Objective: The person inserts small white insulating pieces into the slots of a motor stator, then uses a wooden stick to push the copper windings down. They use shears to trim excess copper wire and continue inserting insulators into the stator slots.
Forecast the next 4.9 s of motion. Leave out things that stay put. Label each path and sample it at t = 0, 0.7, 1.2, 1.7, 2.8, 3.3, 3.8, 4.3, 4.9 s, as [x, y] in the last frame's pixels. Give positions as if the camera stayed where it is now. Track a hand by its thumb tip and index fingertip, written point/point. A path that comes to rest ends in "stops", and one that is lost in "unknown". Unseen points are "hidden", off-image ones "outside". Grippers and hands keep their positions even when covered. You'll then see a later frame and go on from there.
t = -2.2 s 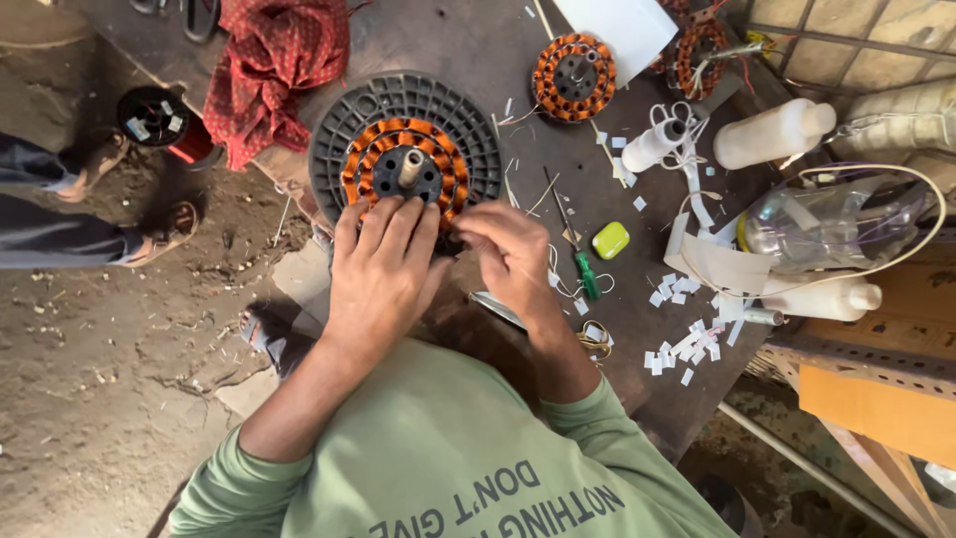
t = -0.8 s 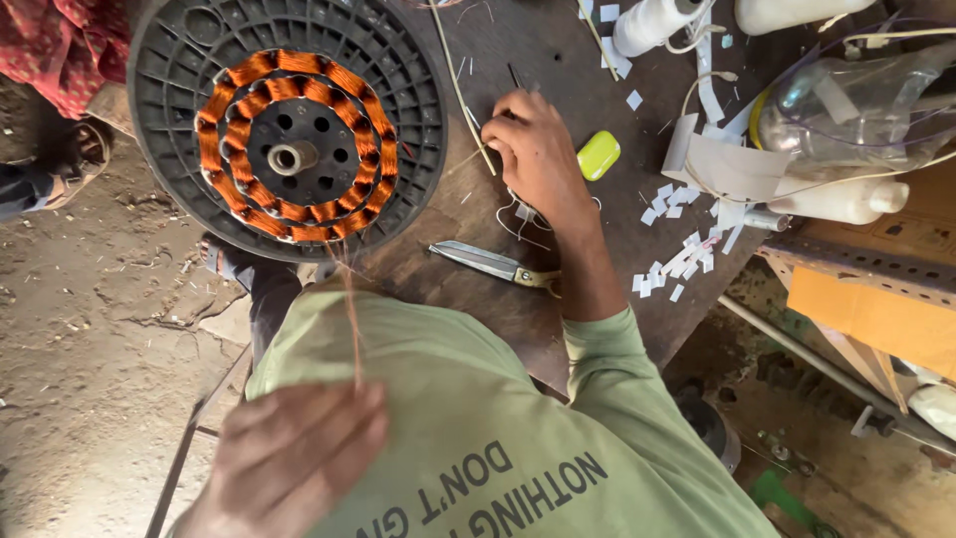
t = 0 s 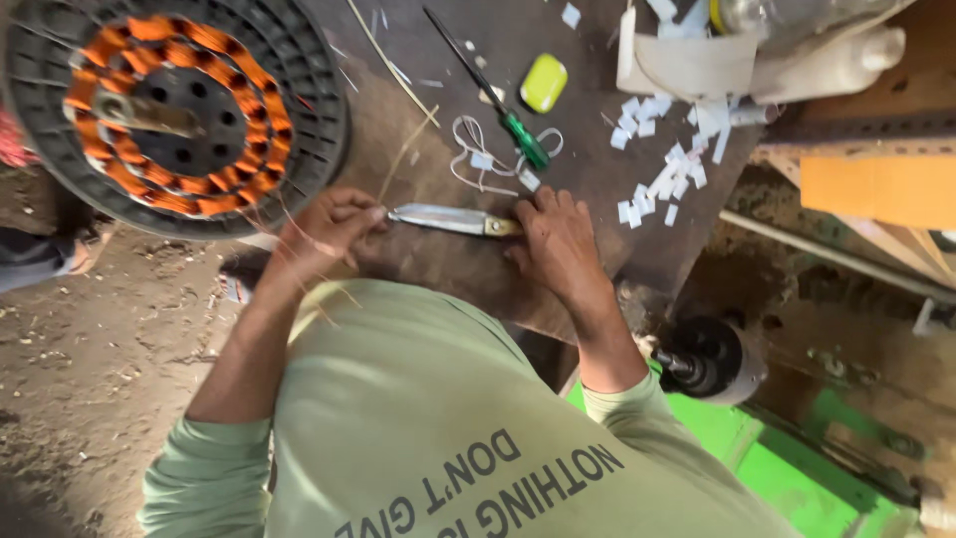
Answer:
brass-handled shears: [490, 224] [467, 258] [470, 253] [464, 244] [471, 226] stops
white string: [485, 157] [485, 157] [485, 157] [485, 157] [485, 157] [516, 160] [474, 194] [480, 162] [492, 167]
long cream insulating sleeve: [406, 149] [386, 131] [402, 135] [431, 160] [442, 136] stops
curved cream insulating sleeve: hidden hidden hidden hidden hidden [534, 156] [488, 188] [498, 154] [508, 162]
left hand: [383, 212]/[383, 210] [370, 202]/[373, 197] [367, 198]/[375, 194] [391, 212]/[397, 214] [381, 207]/[380, 202] [385, 200]/[387, 196] [424, 201]/[427, 192] [426, 212]/[430, 205] [439, 206]/[443, 202]
right hand: [511, 242]/[510, 206] [510, 281]/[488, 260] [508, 288]/[504, 287] [499, 273]/[508, 274] [527, 192]/[521, 185] [577, 174]/[568, 144] [530, 184]/[522, 161] [546, 156]/[546, 147] [563, 161]/[573, 153]

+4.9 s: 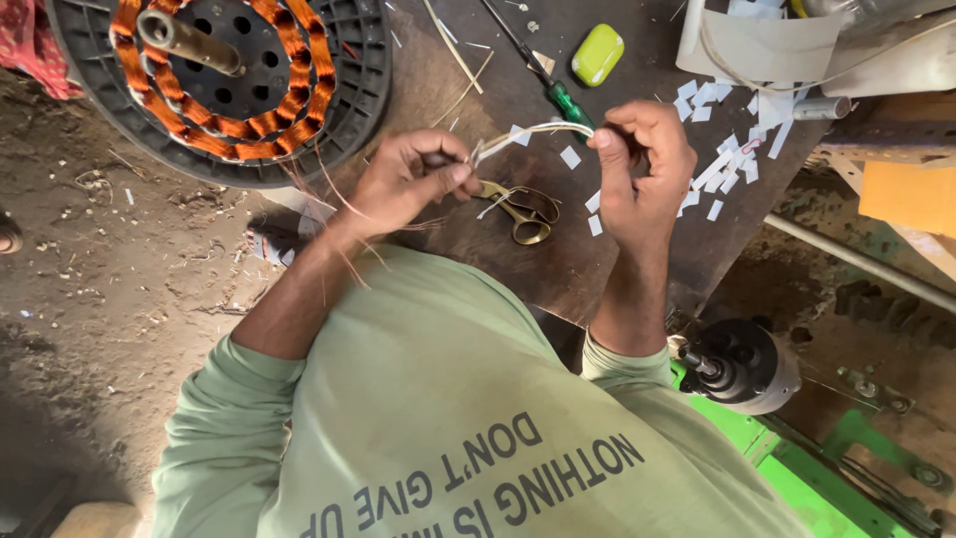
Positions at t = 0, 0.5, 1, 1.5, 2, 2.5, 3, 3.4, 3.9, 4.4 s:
brass-handled shears: [496, 193] [496, 193] [496, 193] [496, 193] [496, 193] [496, 193] [508, 233] [518, 192] [509, 183] [597, 164]
white string: [526, 131] [543, 143] [607, 78] [597, 50] stops
curved cream insulating sleeve: [544, 126] [622, 104] [755, 94] [531, 147] [498, 145] [492, 111] [471, 92] [473, 113] [455, 129] hidden
left hand: [467, 173]/[472, 168] [457, 197]/[463, 189] [550, 143]/[556, 135] [460, 150]/[466, 146] [470, 159]/[478, 162] [458, 150]/[465, 141] [439, 131]/[444, 118] [440, 141]/[447, 134] [445, 148]/[450, 146] [433, 137]/[439, 128]
right hand: [604, 125]/[617, 117] [689, 111]/[695, 114] [784, 144]/[805, 143] [589, 129]/[611, 104] [547, 119]/[563, 88] [547, 173]/[547, 150] [543, 269]/[552, 265] [552, 240]/[542, 225] [503, 231]/[528, 226] [584, 202]/[598, 208]

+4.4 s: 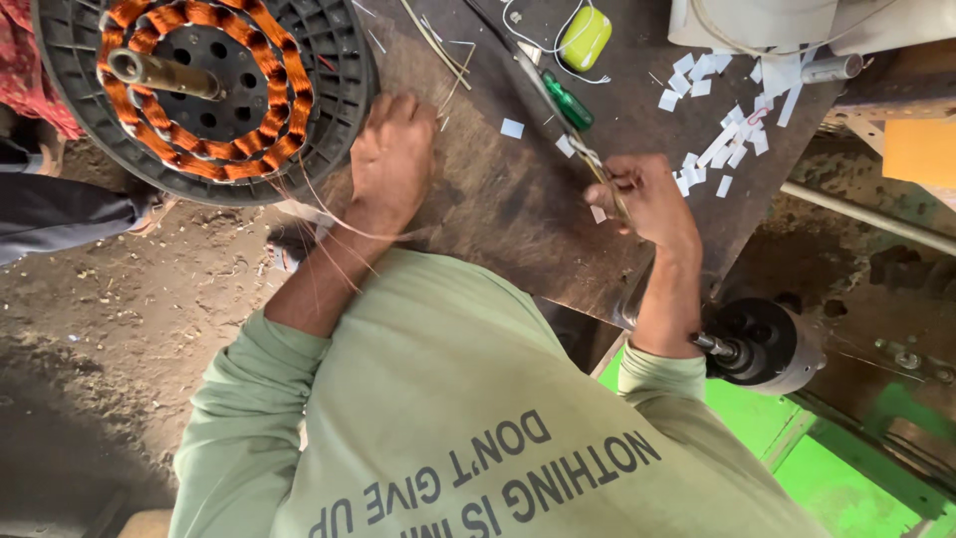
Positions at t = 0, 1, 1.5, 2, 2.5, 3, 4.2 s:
brass-handled shears: [580, 146] [551, 140] [551, 140] [551, 140] [551, 140] [551, 140] [493, 160]
long cream insulating sleeve: [459, 78] [430, 89] [448, 81] [436, 89] [433, 96] [442, 94] [463, 92]
curved cream insulating sleeve: hidden hidden [420, 73] [418, 52] [421, 55] [451, 118] [440, 137]
left hand: [421, 134]/[425, 124] [414, 137]/[413, 129] [420, 124]/[428, 120] [423, 116]/[433, 112] [431, 124]/[437, 117] [436, 148]/[438, 130] [433, 150]/[445, 143]
right hand: [579, 188]/[594, 193] [437, 32]/[443, 16] [455, 96]/[461, 52] [438, 103]/[453, 71] [441, 111]/[452, 89] [482, 114]/[487, 81] [533, 208]/[536, 194]

